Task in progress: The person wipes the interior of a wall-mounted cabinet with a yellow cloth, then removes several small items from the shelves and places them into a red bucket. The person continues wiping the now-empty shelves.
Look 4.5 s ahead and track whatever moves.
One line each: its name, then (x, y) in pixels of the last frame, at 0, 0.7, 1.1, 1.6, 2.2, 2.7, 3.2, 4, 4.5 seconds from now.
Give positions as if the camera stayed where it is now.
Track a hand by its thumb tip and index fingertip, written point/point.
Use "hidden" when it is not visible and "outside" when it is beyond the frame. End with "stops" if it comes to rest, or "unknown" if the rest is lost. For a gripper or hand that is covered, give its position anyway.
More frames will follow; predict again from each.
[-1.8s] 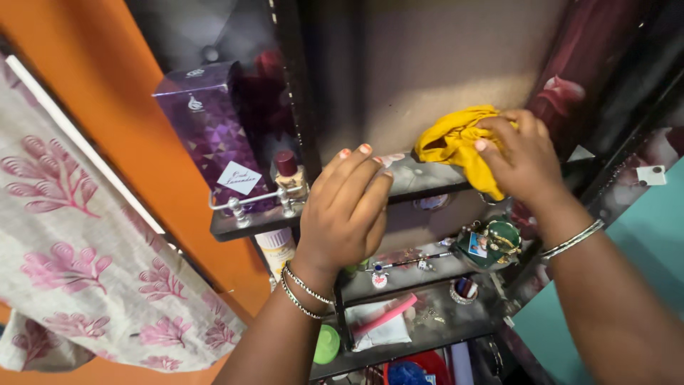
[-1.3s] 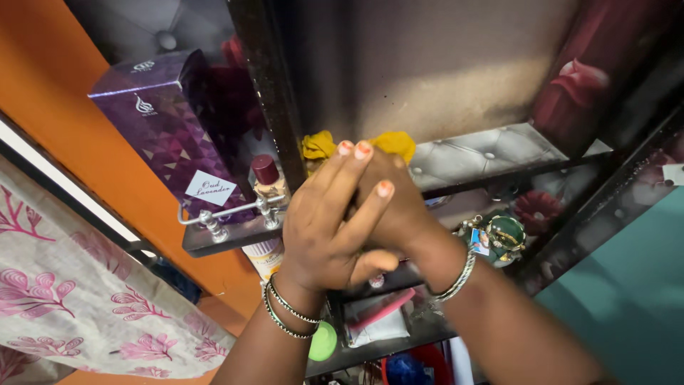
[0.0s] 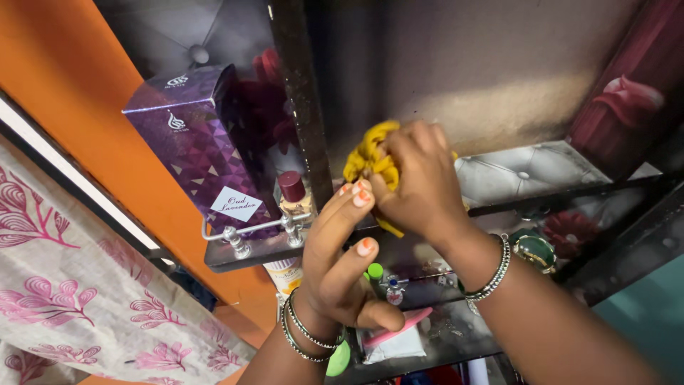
yellow cloth: (374, 166) (422, 165) (438, 180) (390, 175) (511, 146) (472, 156) (544, 150) (534, 141) (625, 133)
left hand: (400, 335)/(372, 239) (419, 326)/(386, 236) (401, 302)/(375, 231) (433, 289)/(398, 218) (432, 255)/(403, 204) (407, 210)/(391, 174) (432, 222)/(419, 202) (491, 219)/(464, 168) (479, 222)/(461, 182)
right hand: (374, 173)/(383, 145) (353, 203)/(351, 189) (447, 194)/(444, 170) (384, 209)/(373, 184) (527, 167)/(520, 151) (490, 177)/(486, 156) (543, 150)/(539, 138) (555, 142)/(560, 131) (548, 148)/(546, 139)

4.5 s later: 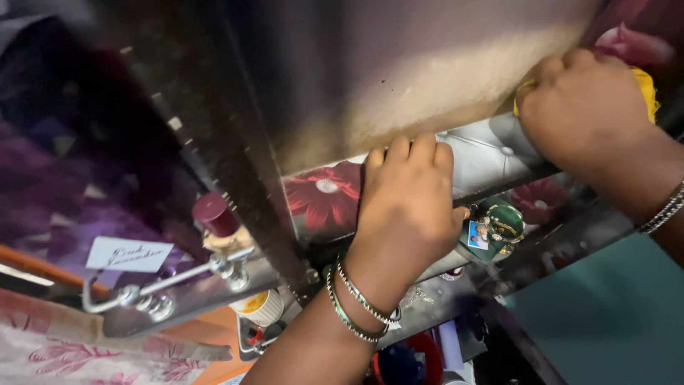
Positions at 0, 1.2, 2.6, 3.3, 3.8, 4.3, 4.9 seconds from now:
yellow cloth: (641, 94) (558, 102) (651, 147) (500, 160) (530, 180) outside outside
left hand: (467, 216)/(445, 166) (446, 151)/(437, 142) (468, 158)/(446, 135) (486, 173)/(465, 138) (476, 150)/(454, 150) (506, 154)/(471, 150) (509, 158)/(468, 153)
right hand: (544, 112)/(541, 100) (564, 137)/(550, 117) outside (495, 155)/(513, 139) (537, 198)/(555, 165) outside outside

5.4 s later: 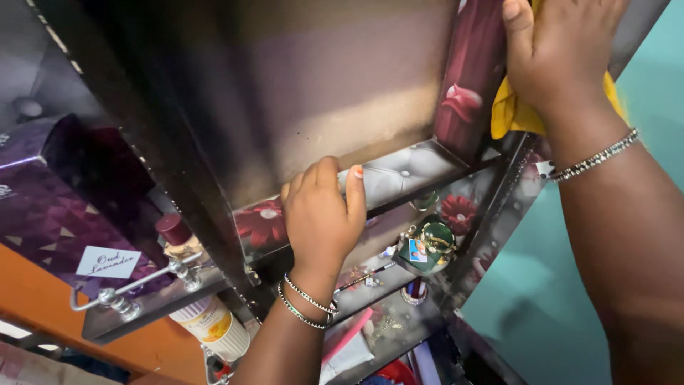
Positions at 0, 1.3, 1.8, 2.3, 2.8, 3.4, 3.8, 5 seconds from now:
yellow cloth: (518, 109) (559, 23) (547, 43) (537, 60) (516, 116) (493, 155) (502, 112) (521, 246)
left hand: (358, 172)/(341, 172) (364, 175)/(346, 172) (372, 167)/(353, 167) (372, 169)/(355, 167) (429, 161)/(421, 140) (469, 181)/(472, 173) (459, 181)/(476, 178) (464, 204)/(476, 192)
right hand: (523, 24)/(539, 1) (550, 80)/(524, 108) (543, 27)/(508, 71) (553, 72)/(518, 115) (521, 103)/(531, 89) (480, 95)/(475, 91) (480, 166)/(500, 115) (526, 294)/(546, 252)

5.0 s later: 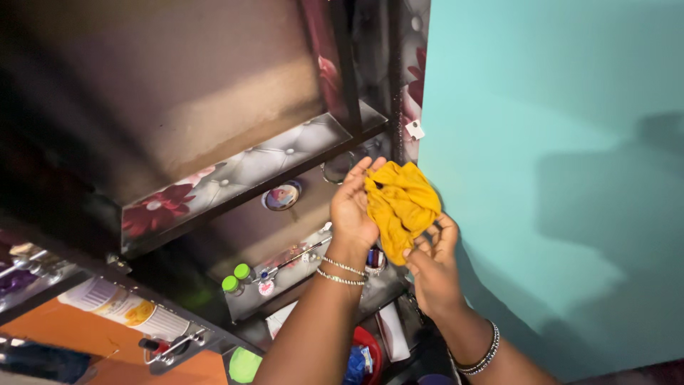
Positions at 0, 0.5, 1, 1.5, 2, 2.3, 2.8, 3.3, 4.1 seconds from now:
yellow cloth: (402, 207) (404, 231) (403, 243) (400, 78) (366, 50) (365, 74) (353, 64) (366, 85) (357, 151)
small dark-capped bottle: hidden (376, 203) (336, 199) hidden hidden hidden hidden hidden hidden
left hand: (357, 174)/(370, 161) (354, 196)/(359, 161) (321, 187)/(321, 157) (273, 137)/(272, 129) (284, 143)/(275, 130) (281, 144)/(273, 130) (285, 147)/(277, 136) (283, 144)/(274, 134) (279, 144)/(270, 131)
right hand: (408, 251)/(430, 210) (414, 241)/(408, 210) (425, 248)/(400, 228) (395, 127)/(402, 88) (359, 21)/(356, 19) (324, 102)/(344, 81) (311, 95)/(318, 56) (327, 114)/(354, 85) (319, 96)/(322, 69)

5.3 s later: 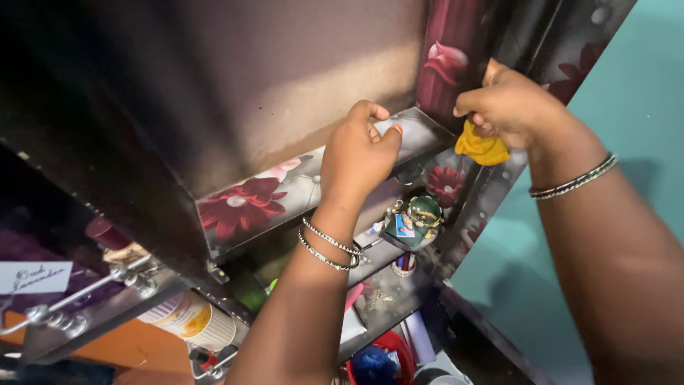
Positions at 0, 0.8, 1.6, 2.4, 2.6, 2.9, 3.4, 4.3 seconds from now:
yellow cloth: (482, 145) (474, 120) (485, 151) (492, 83) (495, 111) (505, 307) (522, 316) (577, 207)
left hand: (396, 131)/(381, 120) (394, 129)/(380, 121) (403, 136)/(391, 129) (400, 131)/(386, 123) (398, 130)/(382, 121) (400, 128)/(382, 117) (404, 127)/(389, 115) (399, 138)/(386, 131)
right hand: (457, 110)/(458, 81) (462, 137)/(488, 68) (457, 124)/(456, 77) (487, 129)/(487, 97) (503, 151)/(501, 118) (522, 260)/(496, 240) (540, 278)/(513, 259) (551, 207)/(538, 173)

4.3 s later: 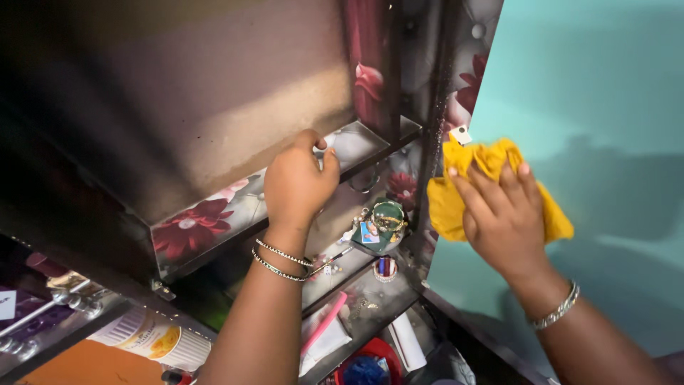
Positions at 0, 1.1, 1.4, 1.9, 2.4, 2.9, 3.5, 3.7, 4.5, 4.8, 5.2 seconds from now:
yellow cloth: (492, 192) (474, 327) (449, 322) (396, 328) (371, 316) hidden outside (130, 339) outside outside (90, 230)
left hand: (331, 152)/(320, 147) (332, 145)/(328, 144) (410, 282)/(400, 249) (383, 312)/(382, 295) (310, 314)/(319, 312) outside outside outside/(15, 382) outside outside outside
right hand: (472, 195)/(455, 167) (490, 296)/(471, 283) (470, 291)/(452, 278) (424, 309)/(419, 284) (394, 301)/(373, 266) unknown

